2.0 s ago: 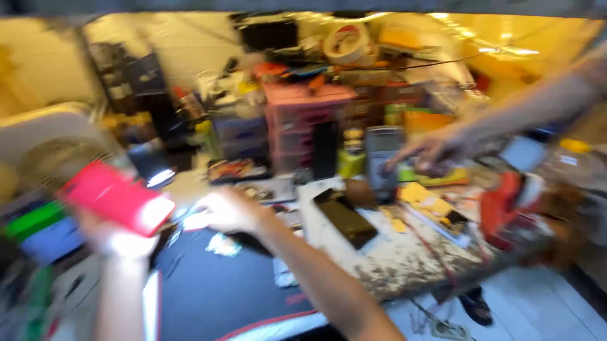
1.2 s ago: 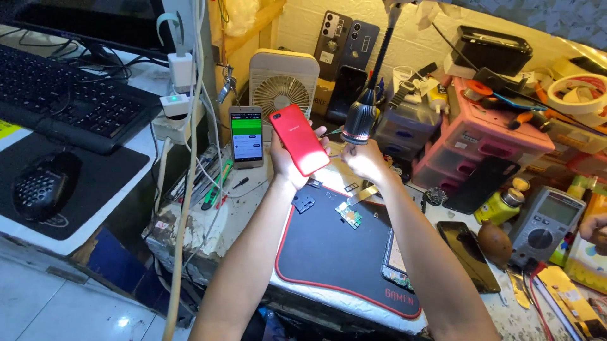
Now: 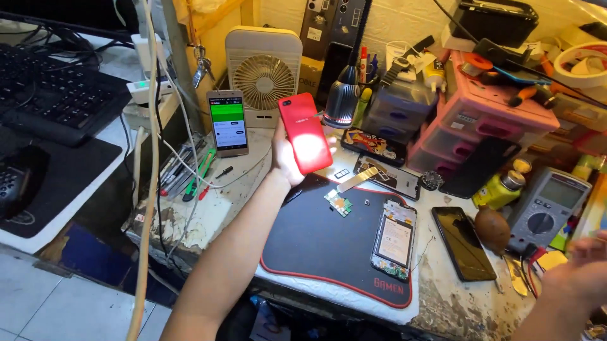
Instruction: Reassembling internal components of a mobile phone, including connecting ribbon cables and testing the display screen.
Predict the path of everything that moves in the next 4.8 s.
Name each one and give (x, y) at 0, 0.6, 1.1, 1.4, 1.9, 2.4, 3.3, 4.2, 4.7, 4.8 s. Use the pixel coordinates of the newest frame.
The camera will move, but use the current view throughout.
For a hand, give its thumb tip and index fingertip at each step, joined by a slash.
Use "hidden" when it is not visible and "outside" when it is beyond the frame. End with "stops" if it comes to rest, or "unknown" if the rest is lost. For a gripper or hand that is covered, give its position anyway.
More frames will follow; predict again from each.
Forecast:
red smartphone: (304, 133) (342, 147) (360, 157) (360, 156) (369, 152) (369, 152) (364, 161) (369, 160) (391, 148) (395, 149)
left hand: (280, 110)/(320, 118) (333, 129)/(345, 140) (363, 158)/(350, 137) (364, 158)/(350, 136) (358, 144)/(356, 130) (355, 147)/(360, 132) (349, 151)/(352, 141) (351, 151)/(356, 147) (304, 195)/(311, 182) (273, 211)/(270, 201)
right hand: outside/(603, 236) (347, 163)/(348, 150) (376, 152)/(364, 163) (379, 153)/(367, 162) (379, 154)/(369, 153) (380, 155)/(373, 148) (382, 152)/(368, 151) (371, 166)/(359, 154) (393, 154)/(388, 149) (395, 154)/(390, 152)

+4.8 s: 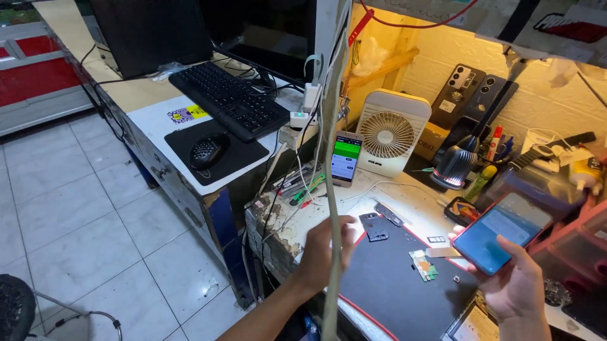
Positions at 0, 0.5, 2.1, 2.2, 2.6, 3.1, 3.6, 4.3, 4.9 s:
red smartphone: (501, 232) (509, 234) (497, 229) (497, 229) (496, 231) (492, 229) (495, 237) (484, 239) (485, 237)
black charging cable: hidden (259, 231) hidden (205, 267) (223, 266) (337, 260) (444, 278) (426, 266) (432, 263)
left hand: (354, 236)/(356, 225) (245, 219)/(237, 208) unknown
right hand: (498, 236)/(494, 234) (505, 238)/(502, 235) (482, 245)/(485, 228) (486, 238)/(486, 223) (533, 237)/(479, 217) (538, 241)/(482, 213) (502, 237)/(481, 223) (505, 242)/(485, 223) (476, 246)/(480, 225)

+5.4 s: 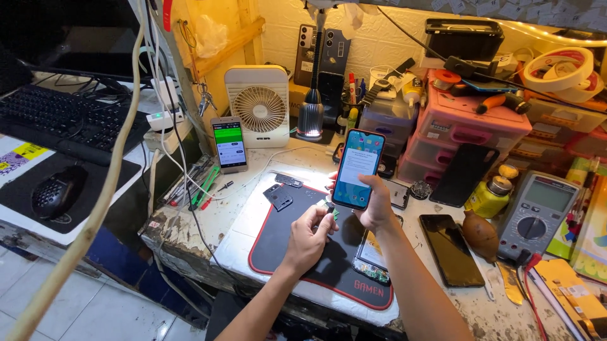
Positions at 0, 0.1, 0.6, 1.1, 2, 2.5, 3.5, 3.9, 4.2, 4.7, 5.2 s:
red smartphone: (358, 170) (358, 170) (359, 170) (352, 172) (345, 173) stops
left hand: (329, 214)/(336, 220) (330, 214)/(337, 222) (337, 217)/(337, 228) (338, 220)/(334, 233) (337, 221)/(334, 233) (335, 220)/(333, 234) (337, 221)/(336, 234) (337, 220)/(336, 233) (337, 220)/(336, 233) (337, 220)/(336, 233) (331, 220)/(334, 223)
right hand: (354, 172)/(355, 160) (359, 168)/(358, 160) (368, 169)/(360, 163) (361, 174)/(348, 164) (362, 169)/(345, 162) (366, 170)/(350, 163) (361, 170)/(340, 167) (358, 169)/(338, 166) (358, 170)/(338, 166) (357, 171)/(335, 168) (364, 172)/(331, 169)

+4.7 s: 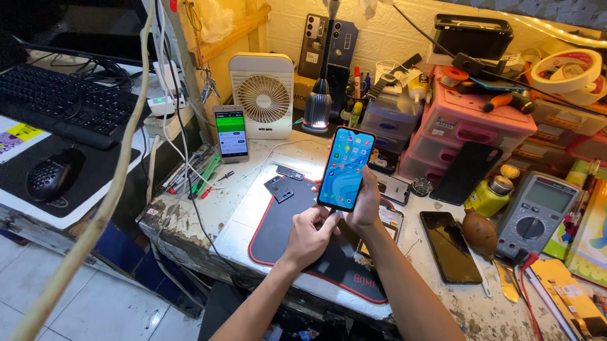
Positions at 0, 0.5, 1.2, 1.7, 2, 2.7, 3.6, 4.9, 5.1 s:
red smartphone: (346, 169) (349, 169) (347, 171) (346, 171) (346, 171) (349, 170) (350, 172) (321, 179) (312, 181)
black charging cable: (331, 212) (330, 214) (329, 216) (328, 216) (330, 215) (333, 213) (333, 215) (208, 272) (206, 273)
left hand: (339, 214)/(338, 227) (334, 214)/(336, 216) (333, 215)/(334, 222) (333, 215)/(334, 223) (333, 215)/(334, 223) (333, 212)/(337, 209) (335, 215)/(331, 197) (335, 215)/(286, 173) (327, 215)/(278, 178)
right hand: (361, 165)/(339, 161) (369, 166)/(334, 162) (367, 169)/(331, 166) (366, 170)/(330, 167) (365, 170)/(328, 169) (366, 167)/(347, 162) (363, 169)/(344, 168) (344, 177)/(314, 169) (329, 185)/(307, 176)

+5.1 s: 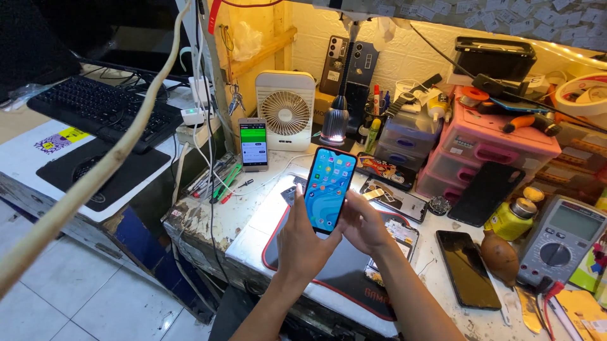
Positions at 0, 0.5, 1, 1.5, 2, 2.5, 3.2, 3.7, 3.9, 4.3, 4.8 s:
red smartphone: (329, 189) (330, 193) (335, 203) (329, 203) (309, 196) (308, 200) (299, 205) (307, 204) (310, 204) (314, 203) (329, 212)
black charging cable: (224, 270) (223, 271) (270, 281) (267, 283) (296, 264) (283, 264) (271, 268) (280, 264) (283, 261) (288, 260) (289, 256)
left hand: (342, 223)/(296, 185) (337, 227)/(307, 193) (329, 232)/(308, 198) (336, 238)/(311, 206) (305, 228)/(329, 203) (278, 217)/(332, 221) (267, 225)/(322, 227) (279, 220)/(327, 226) (283, 216)/(332, 224) (291, 214)/(326, 223) (301, 213)/(349, 240)
right hand: (346, 194)/(325, 185) (321, 205)/(324, 195) (366, 176)/(352, 188) (341, 201)/(336, 182) (357, 189)/(330, 185) (349, 191)/(331, 178) (339, 189)/(327, 176) (337, 189)/(333, 204) (336, 191)/(335, 206) (339, 189)/(329, 199) (352, 179)/(341, 177)

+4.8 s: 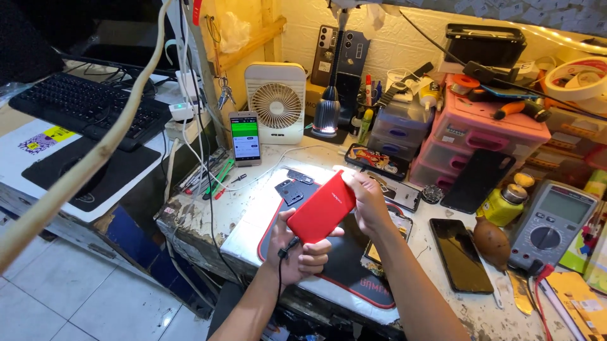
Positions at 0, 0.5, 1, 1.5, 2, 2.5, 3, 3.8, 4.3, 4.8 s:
red smartphone: (322, 207) (322, 210) (319, 210) (319, 210) (331, 201) (324, 184) stops
black charging cable: (284, 254) (283, 255) (276, 254) (277, 253) (304, 283) (228, 272) (227, 276) (227, 270) stops
left hand: (294, 210)/(343, 235) (295, 211)/(340, 237) (289, 211)/(338, 236) (288, 211)/(337, 234) (338, 227)/(332, 222) (342, 217)/(311, 188) (319, 214)/(301, 184) (324, 220)/(302, 183) (327, 222)/(304, 184) (326, 225)/(304, 185)
right hand: (345, 174)/(334, 172) (343, 178)/(338, 178) (342, 182)/(340, 187) (347, 181)/(347, 182) (354, 170)/(338, 171) (327, 200)/(320, 182) (307, 220)/(317, 185) (310, 221)/(318, 182) (311, 218)/(321, 179) (308, 221)/(325, 173)

